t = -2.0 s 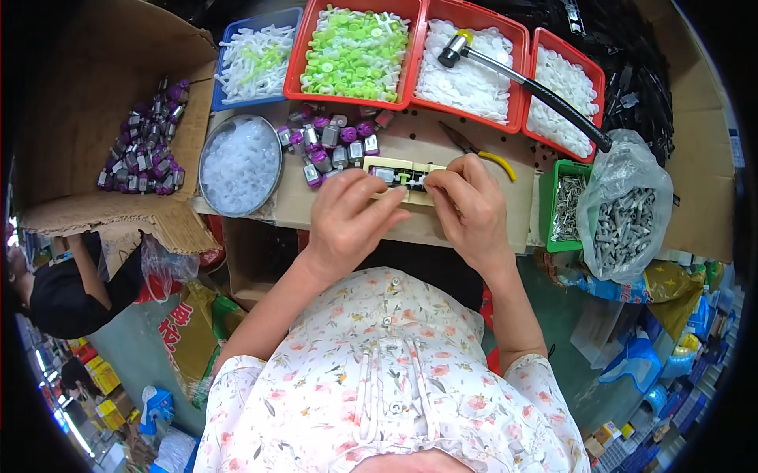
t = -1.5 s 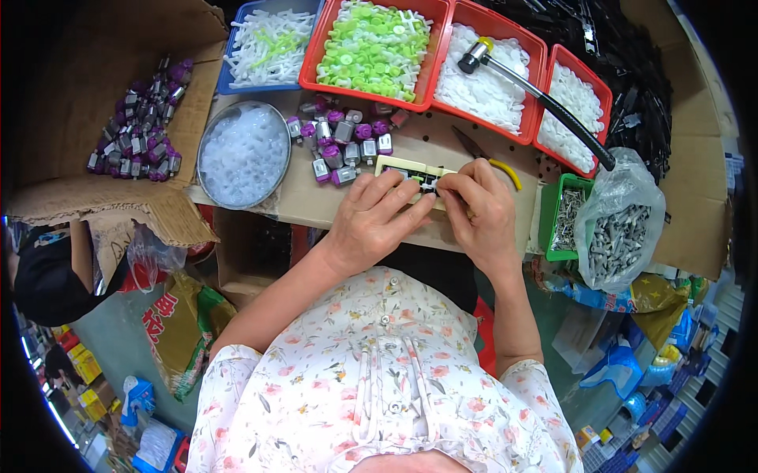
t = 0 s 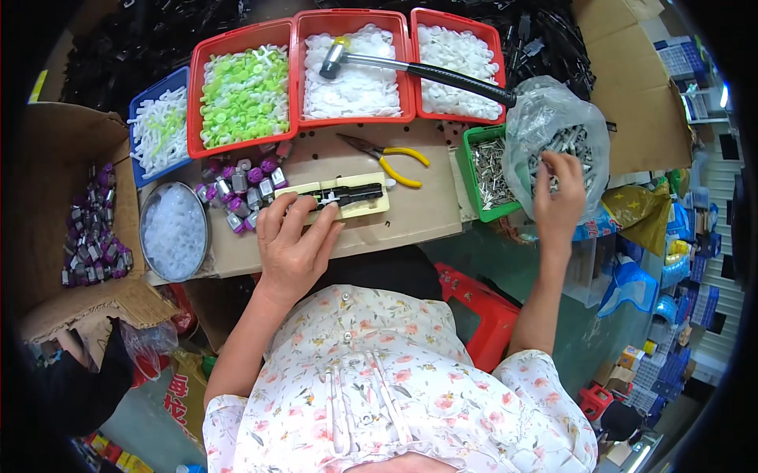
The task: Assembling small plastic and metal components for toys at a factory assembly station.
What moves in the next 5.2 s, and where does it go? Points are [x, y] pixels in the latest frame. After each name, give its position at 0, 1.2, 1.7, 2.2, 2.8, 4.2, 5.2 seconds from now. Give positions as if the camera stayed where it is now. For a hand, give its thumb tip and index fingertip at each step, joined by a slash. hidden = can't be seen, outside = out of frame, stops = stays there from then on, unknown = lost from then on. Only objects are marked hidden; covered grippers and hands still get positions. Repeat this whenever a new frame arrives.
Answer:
grey sleeve piece: hidden hidden hidden [478, 150] [417, 157] [320, 202] [348, 201]
white plastic rod: hidden [182, 99] [181, 118] [182, 143] [180, 209] [231, 209] [315, 201]
left hand: [333, 227]/[331, 209] [188, 100]/[183, 93] [277, 53]/[266, 48] [177, 144]/[173, 142] [180, 213]/[173, 207] [224, 219]/[218, 214] [304, 208]/[299, 199]
right hand: [542, 165]/[546, 156] [562, 167]/[564, 160] [551, 175]/[550, 166] [486, 155]/[486, 143] [426, 162]/[422, 148] [335, 208]/[327, 191] [359, 212]/[356, 187]

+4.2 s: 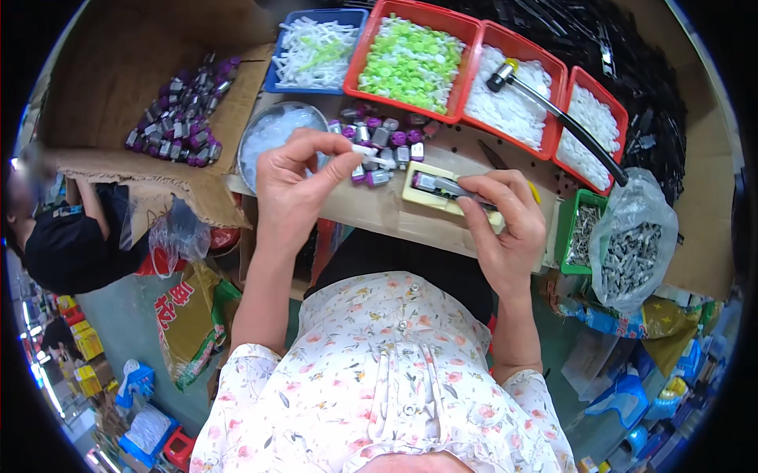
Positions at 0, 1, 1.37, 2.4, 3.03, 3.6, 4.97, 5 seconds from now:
grey sleeve piece: [454, 188] [479, 199] [480, 198] [493, 199] [489, 197] [484, 196] [500, 200] [500, 200]
white plastic rod: [370, 154] [446, 185] [454, 187] [461, 190] [459, 191] [463, 189] hidden hidden
left hand: [358, 159]/[353, 152] [434, 186]/[432, 177] [446, 187]/[445, 181] [445, 212]/[454, 196] [445, 215]/[454, 198] [448, 212]/[456, 195] [468, 216]/[511, 195] [455, 207]/[496, 184]
right hand: [463, 200]/[466, 182] [479, 213]/[492, 190] [482, 217]/[493, 197] [502, 223]/[510, 201] [489, 219]/[496, 193] [492, 219]/[494, 199] [584, 57]/[587, 47] [581, 51]/[585, 41]

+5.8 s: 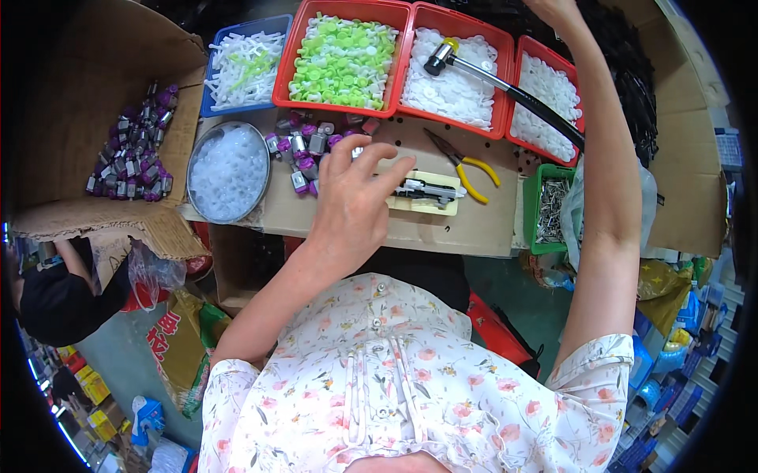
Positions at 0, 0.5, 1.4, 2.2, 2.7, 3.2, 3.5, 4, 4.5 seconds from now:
mallet with black handle: [509, 90] [509, 90] [509, 90] [509, 90] [509, 90] [509, 90] [509, 90] [498, 84] [497, 227]
black plastic cover: hidden [452, 156] [452, 125] [464, 194] [388, 185] [383, 183] [403, 182] [396, 189] [396, 189]
left hand: [374, 194]/[407, 165] [381, 152]/[374, 113] [426, 199]/[430, 153] [390, 192]/[402, 174] [320, 189]/[323, 167] [351, 197]/[356, 176] [392, 214]/[401, 193] [392, 209]/[407, 190] [390, 209]/[406, 188]
right hand: outside [480, 167]/[474, 136] [454, 164]/[464, 132] [471, 221]/[476, 190] [423, 203]/[418, 176] [415, 200]/[408, 174] [423, 195]/[419, 165] [503, 88]/[500, 71] [493, 233]/[495, 219]

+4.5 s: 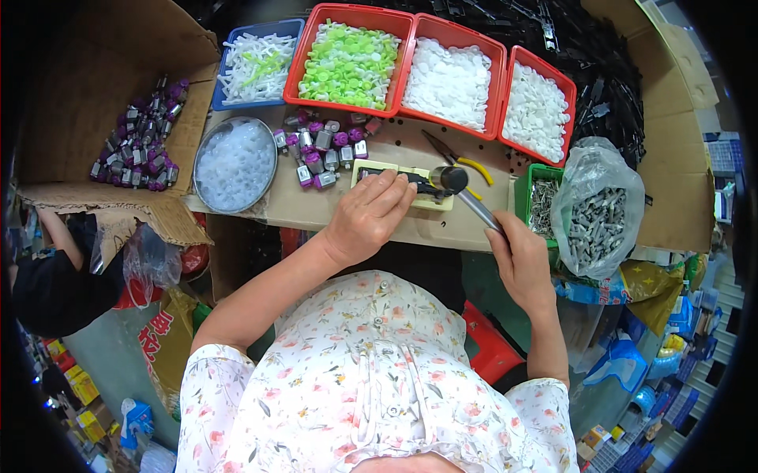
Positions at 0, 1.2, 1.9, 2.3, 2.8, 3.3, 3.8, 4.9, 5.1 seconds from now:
mallet with black handle: [495, 225] [489, 225] [474, 208] [474, 215] [485, 227] [523, 230] [505, 96] [483, 110] [483, 110]
yellow-handled pliers: [456, 160] [456, 160] [456, 160] [456, 160] [456, 160] [456, 160] [456, 160] [478, 204] [462, 211]
black gearbox housing with motor and gears: [415, 186] [415, 186] [415, 186] [415, 186] [415, 186] [415, 186] [427, 184] [399, 186] [403, 198]
black plastic cover: [413, 181] [413, 181] [413, 181] [413, 181] [413, 181] [413, 181] [432, 183] [400, 180] [402, 192]
left hand: [394, 205]/[410, 186] [409, 221]/[422, 196] [411, 219]/[421, 199] [413, 218]/[423, 197] [391, 203]/[399, 186] [404, 207]/[410, 187] [417, 192]/[425, 172] [416, 194]/[416, 178] [423, 209]/[421, 183]
right hand: [491, 231]/[492, 218] [485, 230]/[485, 208] [463, 215]/[464, 184] [473, 211]/[473, 185] [479, 239]/[478, 213] [508, 228]/[513, 202] [500, 93]/[501, 80] [482, 230]/[477, 206] [475, 229]/[470, 210]

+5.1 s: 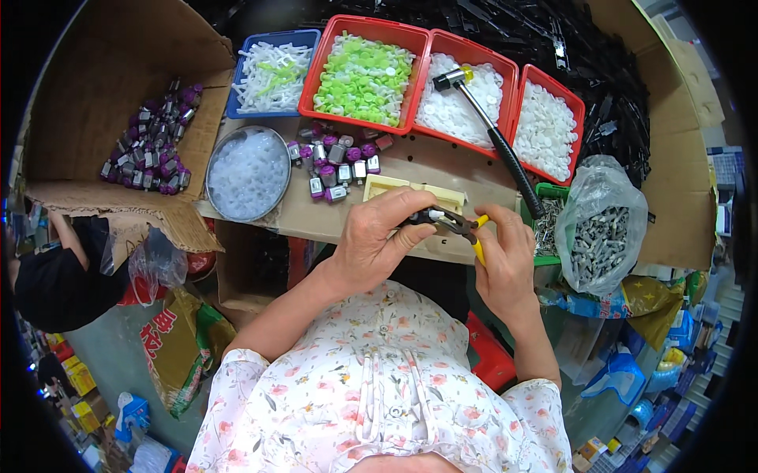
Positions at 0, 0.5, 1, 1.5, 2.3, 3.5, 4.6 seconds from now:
yellow-handled pliers: [470, 231] [475, 264] [454, 223] [472, 188] stops
black gearbox housing with motor and gears: [415, 218] [405, 260] [295, 281] hidden hidden hidden hidden
black plastic cover: [415, 215] [408, 256] [295, 279] hidden hidden hidden hidden
left hand: [432, 227]/[431, 201] [424, 259]/[434, 258] [315, 297]/[317, 292] [396, 108]/[393, 93] outside [393, 216]/[395, 197] [359, 186]/[354, 158]
right hand: [481, 246]/[477, 227] [485, 268]/[489, 263] [462, 240]/[459, 230] [485, 212]/[482, 191] [480, 222]/[471, 186] [425, 196]/[422, 187] [381, 156]/[383, 142]

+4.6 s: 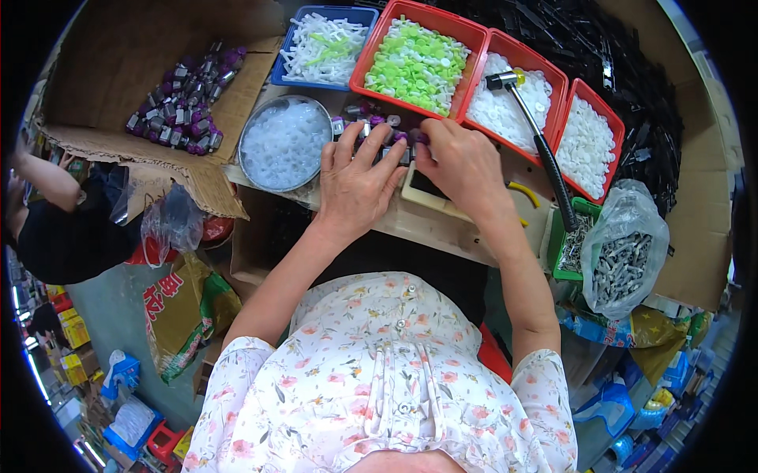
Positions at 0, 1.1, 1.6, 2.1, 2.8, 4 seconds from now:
small motor with purple cap: [419, 138] [434, 208] [423, 180] stops
left hand: [398, 172]/[398, 143] [433, 176]/[456, 167] [405, 187]/[409, 169] [407, 200]/[417, 178] [410, 191]/[419, 176] [444, 98]/[443, 89]
right hand: [425, 145]/[429, 132] [442, 223]/[448, 194] [434, 195]/[443, 179] [434, 192]/[443, 179] [512, 199]/[517, 191] [577, 236]/[581, 234]

